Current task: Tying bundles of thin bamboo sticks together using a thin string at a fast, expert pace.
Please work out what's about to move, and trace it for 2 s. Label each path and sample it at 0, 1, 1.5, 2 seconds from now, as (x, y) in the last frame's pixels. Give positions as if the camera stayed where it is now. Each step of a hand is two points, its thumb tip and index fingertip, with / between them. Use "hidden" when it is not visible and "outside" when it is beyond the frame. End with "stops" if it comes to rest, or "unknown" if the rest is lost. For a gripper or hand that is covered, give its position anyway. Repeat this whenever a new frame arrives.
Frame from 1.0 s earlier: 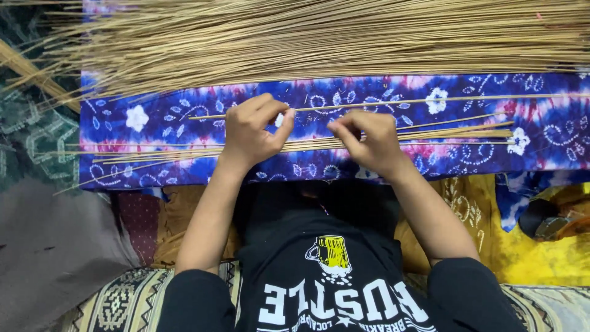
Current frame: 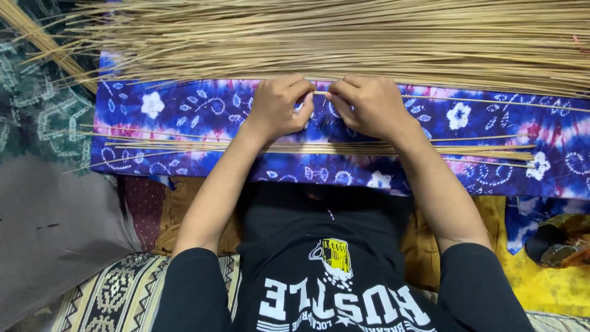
left hand: (314, 96)/(311, 96) (317, 92)/(306, 96) (308, 90)/(294, 96) (311, 86)/(292, 90)
right hand: (331, 95)/(333, 93) (341, 97)/(350, 98) (352, 97)/(360, 96) (349, 91)/(359, 92)

